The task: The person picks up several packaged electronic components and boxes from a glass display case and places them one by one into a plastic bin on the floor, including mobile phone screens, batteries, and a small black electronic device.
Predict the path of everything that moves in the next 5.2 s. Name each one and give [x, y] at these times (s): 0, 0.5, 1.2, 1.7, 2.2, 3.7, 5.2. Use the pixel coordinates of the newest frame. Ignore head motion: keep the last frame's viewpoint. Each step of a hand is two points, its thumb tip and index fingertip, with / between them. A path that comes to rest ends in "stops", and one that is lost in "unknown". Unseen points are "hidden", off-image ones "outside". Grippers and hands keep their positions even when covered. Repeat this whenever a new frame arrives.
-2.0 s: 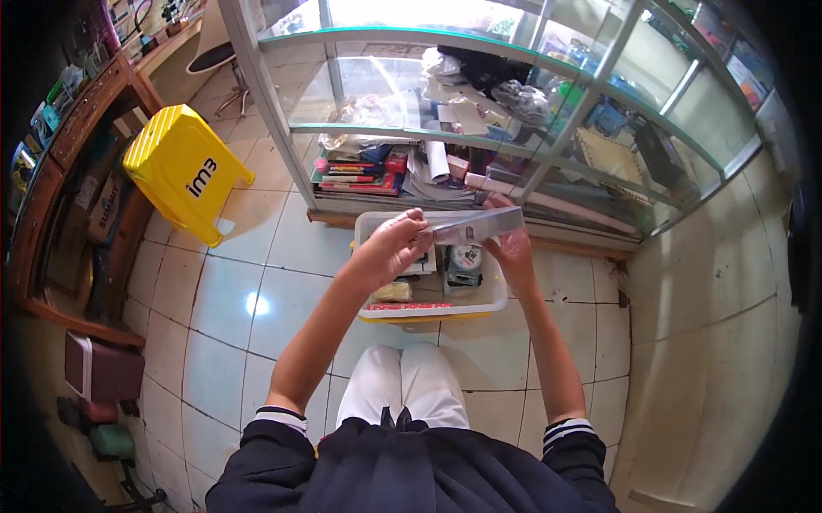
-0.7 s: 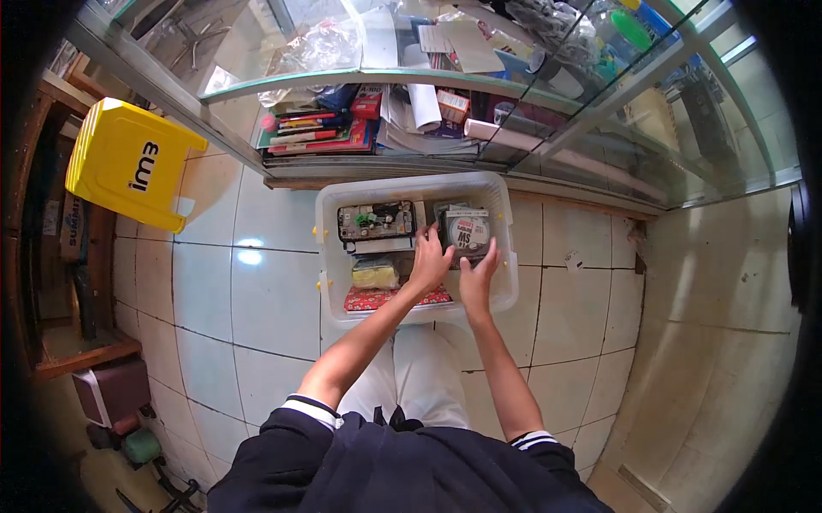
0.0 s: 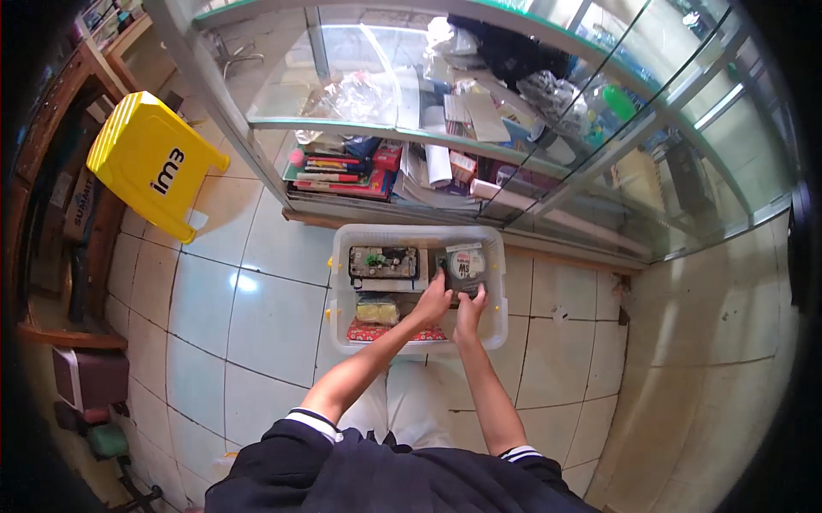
phone part in clear bag: hidden hidden [463, 98] [461, 92] [427, 82] [395, 192] [392, 267]
left hand: [450, 289]/[439, 265] [393, 273]/[384, 237] [455, 87]/[446, 72] [455, 79]/[439, 64] [418, 107]/[411, 88] [369, 217]/[360, 183] [376, 278]/[376, 278]
right hand: [460, 293]/[480, 284] [484, 277]/[495, 248] [479, 94]/[479, 69] [474, 83]/[474, 78] [446, 110]/[443, 102] [434, 195]/[448, 171] [410, 276]/[423, 262]

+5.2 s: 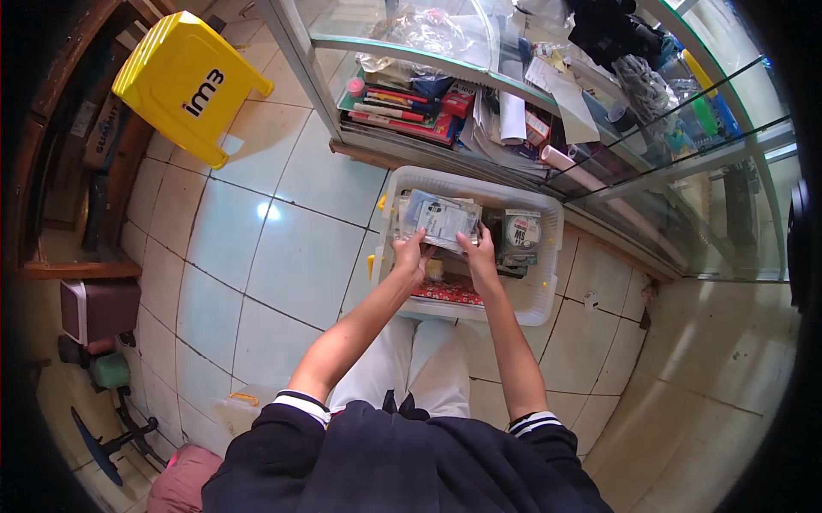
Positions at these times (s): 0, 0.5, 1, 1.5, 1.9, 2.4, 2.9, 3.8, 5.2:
phone part in clear bag: [441, 221] [429, 251] [431, 253] [429, 253] [429, 253] [429, 253] [429, 253] hidden hidden
white plastic-wrapped packet: [546, 15] [546, 15] [546, 15] [546, 15] [534, 3] [537, 8] [467, 161] [433, 253] [429, 256]
slim white box: hidden hidden hidden hidden hidden [522, 54] [522, 54] [522, 54] [539, 68]
left hand: [421, 228]/[420, 228] [415, 248]/[418, 250] [413, 251]/[419, 251] [490, 45]/[472, 42] [524, 19]/outside [530, 22]/[516, 15] [458, 179]/[439, 143] [411, 248]/[415, 225] [511, 64]/[516, 48]
right hand: [459, 233]/[472, 220] [446, 261]/[452, 251] [455, 254]/[475, 244] [595, 86]/[598, 70] [546, 14]/[551, 9] [558, 31]/[548, 23] [525, 204]/[531, 188] [450, 251]/[458, 238] [569, 89]/[571, 61]

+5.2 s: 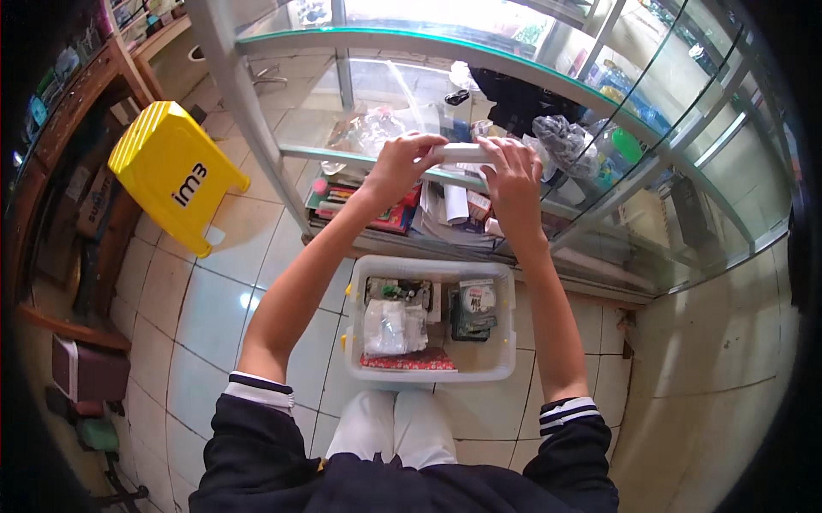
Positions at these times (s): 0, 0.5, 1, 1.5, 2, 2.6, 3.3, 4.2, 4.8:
slim white box: [462, 154] [436, 305] [409, 309] [406, 282] [403, 281] stops
large black fabric pouch: [510, 95] [510, 95] [510, 95] [510, 95] [510, 95] [510, 95] [498, 94] [464, 100] [457, 103]
left hand: [439, 155]/[443, 140] [393, 295]/[402, 287] [384, 320]/[378, 301] [400, 294]/[374, 271] [413, 263]/[398, 229] [486, 152]/[479, 124] [499, 105]/[486, 91] [441, 97]/[409, 97] [436, 114]/[417, 94]
right hand: [490, 166]/[488, 141] [459, 321]/[460, 304] [432, 310]/[440, 300] [437, 283]/[442, 276] [465, 271]/[465, 261] [498, 152]/[514, 131] [506, 127]/[519, 112] [498, 96]/[515, 97] [488, 97]/[496, 93]

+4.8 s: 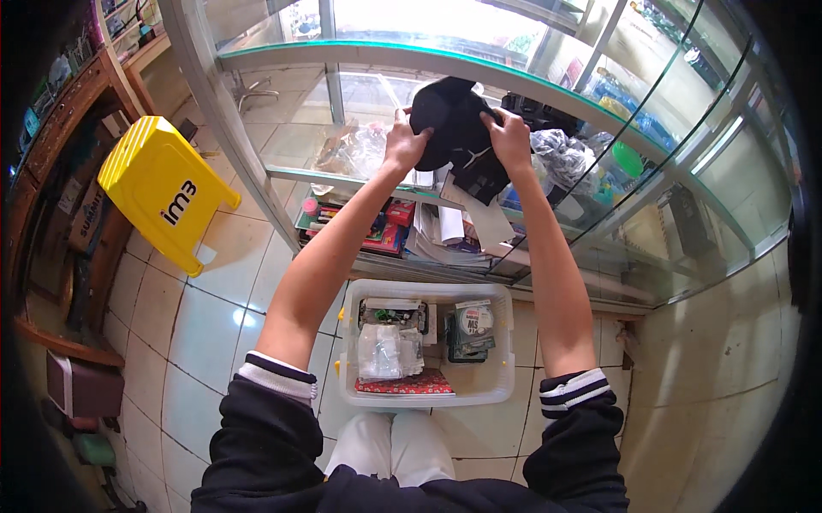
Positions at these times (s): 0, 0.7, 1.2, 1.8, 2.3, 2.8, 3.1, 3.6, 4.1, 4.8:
large black fabric pouch: [451, 121] [427, 158] [407, 307] [397, 325] [400, 330] [397, 332] [391, 341] [391, 341] [391, 341] hidden
small black fabric pouch: [482, 176] [482, 176] [482, 176] [482, 176] [482, 176] [482, 176] [482, 176] [487, 166] [455, 245] [389, 342]
left hand: [428, 131]/[409, 110] [398, 159]/[381, 143] [375, 294]/[378, 277] [379, 331]/[369, 307] [377, 334]/[378, 302] [388, 344]/[387, 312] [402, 278]/[394, 230] [466, 173]/[462, 143] [451, 226]/[441, 202] [389, 340]/[363, 315]
right hand: [482, 113]/[490, 108] [477, 139]/[483, 140] [465, 266]/[463, 265] [427, 336]/[434, 326] [407, 347]/[423, 333] [402, 348]/[416, 319] [459, 290]/[470, 252] [505, 173]/[514, 148] [482, 273]/[488, 256] [402, 333]/[414, 304]

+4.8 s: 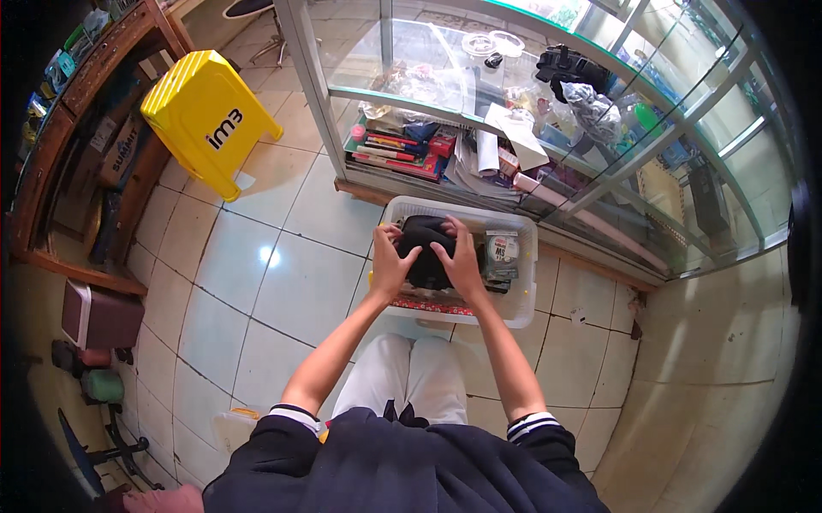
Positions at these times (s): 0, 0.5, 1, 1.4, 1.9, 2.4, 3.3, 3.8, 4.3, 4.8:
white paper slips: [518, 135] [518, 135] [501, 122] [498, 138] [500, 240] [493, 248] [499, 267] stops
clear round plastic lid: [479, 44] [479, 44] [479, 44] [479, 44] [479, 44] [479, 44] [475, 50] [479, 56] [486, 221] [497, 244]
small black coiled cable: [493, 60] [493, 60] [493, 60] [493, 60] [493, 60] [493, 60] [490, 63] [502, 72] [519, 231] [518, 240]
left hand: [423, 252]/[401, 227] [420, 249]/[416, 220] [485, 145]/[492, 113] [480, 141]/[488, 132] [487, 240]/[490, 234] [481, 254]/[491, 241] [470, 51]/[451, 38] [474, 62]/[455, 43] [478, 222]/[467, 194] [488, 244]/[483, 228]
right hand: [436, 246]/[450, 219] [426, 244]/[430, 219] [504, 156]/[516, 125] [514, 154]/[514, 139] [515, 260]/[514, 245] [490, 266]/[504, 243] [477, 65]/[503, 55] [490, 75]/[509, 59] [510, 240]/[528, 216] [509, 259]/[521, 240]

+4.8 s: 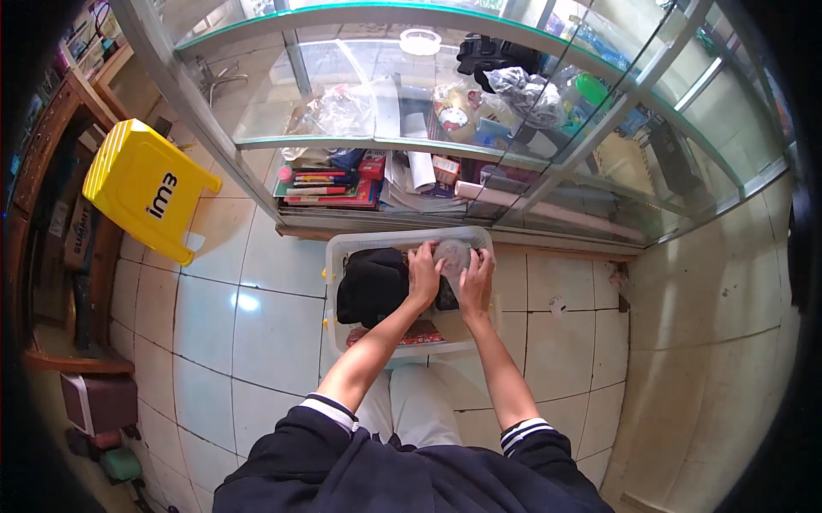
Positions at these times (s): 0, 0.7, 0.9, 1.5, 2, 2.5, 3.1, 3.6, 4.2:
clear round plastic container: [420, 42] [420, 42] [420, 42] [425, 54] [406, 106] [361, 269] stops
left hand: [443, 259]/[434, 244] [413, 92]/[405, 78] [410, 71]/[400, 56] [419, 59]/[413, 45] [408, 157]/[390, 122] [357, 279]/[338, 269] [360, 286]/[339, 263] [413, 145]/[402, 117] [496, 85]/[489, 74]
right hand: [468, 270]/[476, 249] [442, 97]/[454, 70] [434, 73]/[448, 57] [431, 45]/[428, 41] [451, 142]/[436, 121] [394, 284]/[383, 269] [391, 290]/[393, 270] [448, 148]/[474, 107] [501, 96]/[526, 79]

